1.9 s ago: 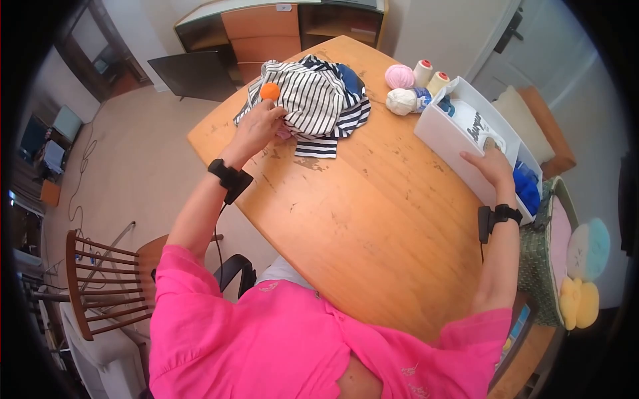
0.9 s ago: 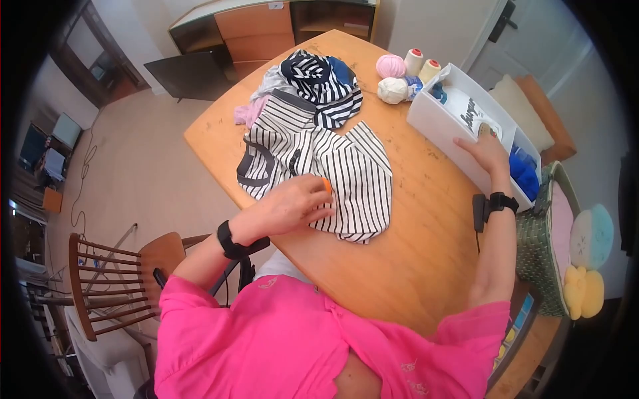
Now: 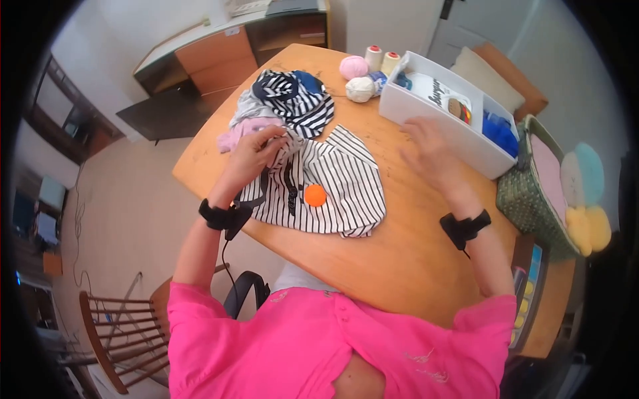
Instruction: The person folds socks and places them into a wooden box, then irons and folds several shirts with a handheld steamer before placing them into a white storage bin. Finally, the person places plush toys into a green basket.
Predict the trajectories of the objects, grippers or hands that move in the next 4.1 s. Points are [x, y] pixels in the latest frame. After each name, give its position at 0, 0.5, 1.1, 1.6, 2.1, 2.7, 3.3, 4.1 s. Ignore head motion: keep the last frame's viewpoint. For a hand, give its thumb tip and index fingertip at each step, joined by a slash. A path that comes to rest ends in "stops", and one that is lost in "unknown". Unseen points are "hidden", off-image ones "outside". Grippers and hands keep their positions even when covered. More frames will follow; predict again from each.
white T-shirt with thin dark stripes: [315, 183] [367, 173] [357, 222] [529, 90] [428, 206] [425, 204] [409, 238] [411, 234]
left hand: [282, 141]/[285, 137] [312, 77]/[341, 70] [241, 42]/[289, 12] unknown
right hand: [402, 148]/[406, 132] [379, 207]/[392, 142] [399, 287]/[375, 209] [570, 181]/[565, 152] [434, 256]/[440, 240] [458, 218]/[461, 208] [430, 312]/[431, 310] [449, 317]/[450, 313]

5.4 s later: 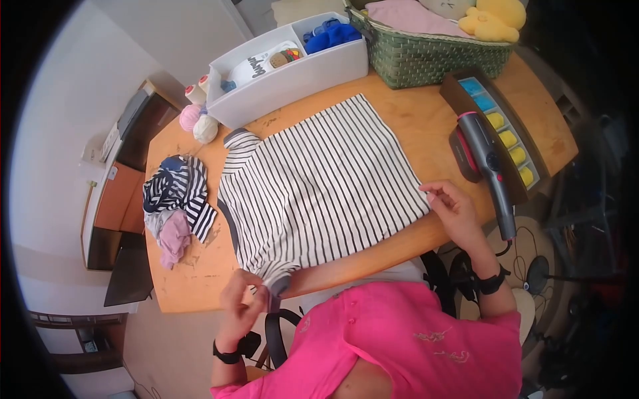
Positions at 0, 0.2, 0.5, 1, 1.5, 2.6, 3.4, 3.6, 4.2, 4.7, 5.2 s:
left hand: [264, 293]/[260, 286] [274, 299]/[275, 294] [283, 266]/[271, 231] [310, 196]/[282, 153] [281, 204]/[251, 170] [308, 287]/[283, 251] [307, 287]/[277, 251] stops
right hand: [430, 201]/[424, 190] [433, 210]/[430, 208] [417, 195]/[420, 182] [317, 174]/[315, 132] [339, 132]/[351, 99] [354, 216]/[356, 169] [375, 235]/[377, 194] [377, 236]/[379, 196] [380, 234]/[379, 199] [381, 233]/[379, 201] [497, 178]/[522, 150]

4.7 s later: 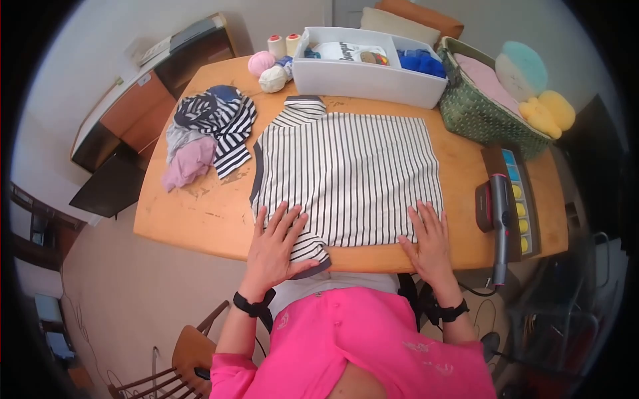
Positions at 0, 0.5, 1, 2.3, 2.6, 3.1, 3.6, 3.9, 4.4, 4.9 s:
white T-shirt with thin dark stripes: [344, 178] [344, 178] [344, 178] [362, 172] [346, 189] [356, 181] [350, 189] stops
gray and pink handheld steamer: [498, 214] [498, 214] [498, 213] [344, 211] [393, 216] [464, 209] [365, 149] [395, 143] [429, 163] [451, 190]
left hand: [319, 259]/[304, 215] [321, 261]/[306, 214] [321, 262]/[307, 215] [320, 273]/[328, 256] [317, 270]/[329, 256] [316, 273]/[329, 261] [317, 219]/[314, 175] [318, 181]/[301, 142] [321, 176]/[301, 133] unknown
right hand: [403, 238]/[413, 210] [510, 228]/[533, 216] [496, 229]/[497, 239] [352, 245]/[364, 243] [400, 248]/[407, 249] [459, 231]/[459, 234] [367, 174]/[373, 183] [394, 161]/[400, 174] [430, 188]/[434, 196] [449, 211]/[449, 218]

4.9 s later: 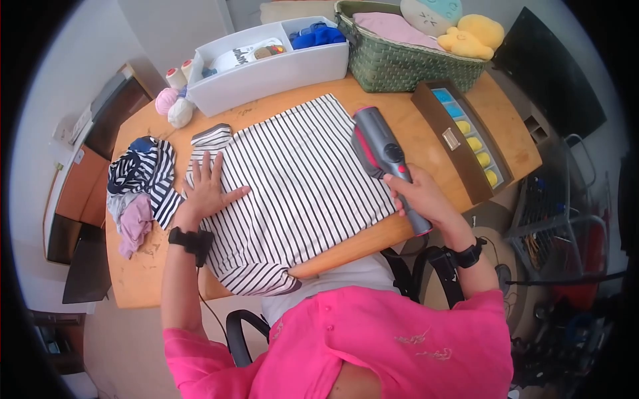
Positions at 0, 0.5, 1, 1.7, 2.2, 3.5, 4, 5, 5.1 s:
gray and pink handheld steamer: [386, 153] [337, 214] [415, 194] [322, 199] [303, 228] [374, 177] [446, 150] stops
right hand: [387, 177]/[391, 184] [355, 247]/[366, 243] [418, 223]/[420, 224] [326, 237]/[338, 235] [315, 267]/[332, 261] [381, 210]/[387, 215] [449, 172]/[450, 180] [396, 210]/[391, 204] [400, 220]/[396, 212]

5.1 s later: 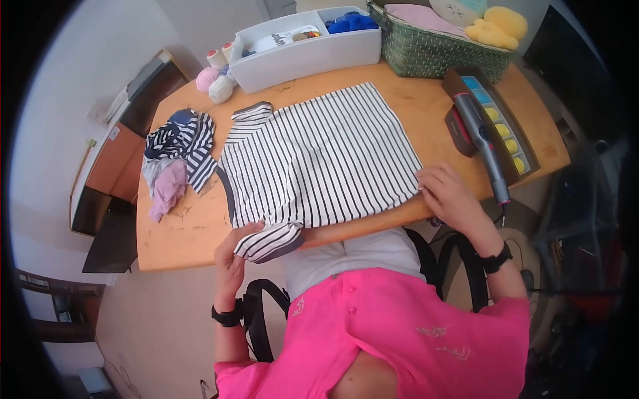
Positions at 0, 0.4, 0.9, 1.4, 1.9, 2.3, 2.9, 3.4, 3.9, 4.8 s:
left hand: [250, 241]/[258, 228] [233, 225]/[245, 228] [241, 212]/[247, 211] [242, 218]/[242, 210] [245, 209]/[246, 199] [240, 206]/[238, 197] [314, 248]/[303, 204] [228, 161]/[221, 140] [250, 128]/[239, 128] [244, 181]/[253, 167]
right hand: [427, 190]/[423, 181] [427, 182]/[427, 178] [415, 174]/[420, 167] [413, 161]/[417, 159] [412, 158]/[416, 156] [411, 155]/[414, 153] [361, 228]/[354, 184] [392, 115]/[394, 90] [363, 98]/[360, 88] [387, 120]/[383, 121]

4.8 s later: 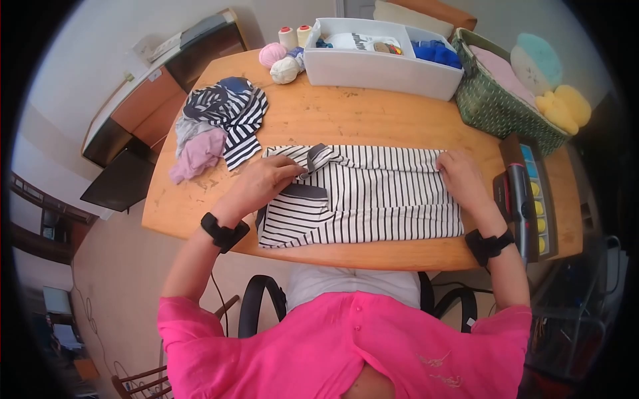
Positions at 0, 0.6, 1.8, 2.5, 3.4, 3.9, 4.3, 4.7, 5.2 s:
left hand: [290, 181]/[304, 169] [311, 177]/[304, 165] [310, 196]/[319, 188] [263, 183]/[268, 157] [269, 246]/[268, 239] [269, 239]/[258, 230] [270, 237]/[267, 227] [329, 224]/[332, 180] [327, 225]/[329, 183]
right hand: [448, 167]/[444, 168] [446, 169]/[439, 167] [452, 165]/[452, 164] [423, 182]/[436, 151] [433, 224]/[441, 215] [440, 220]/[448, 216] [454, 215]/[465, 197] [448, 219]/[463, 209] [442, 179]/[462, 179]

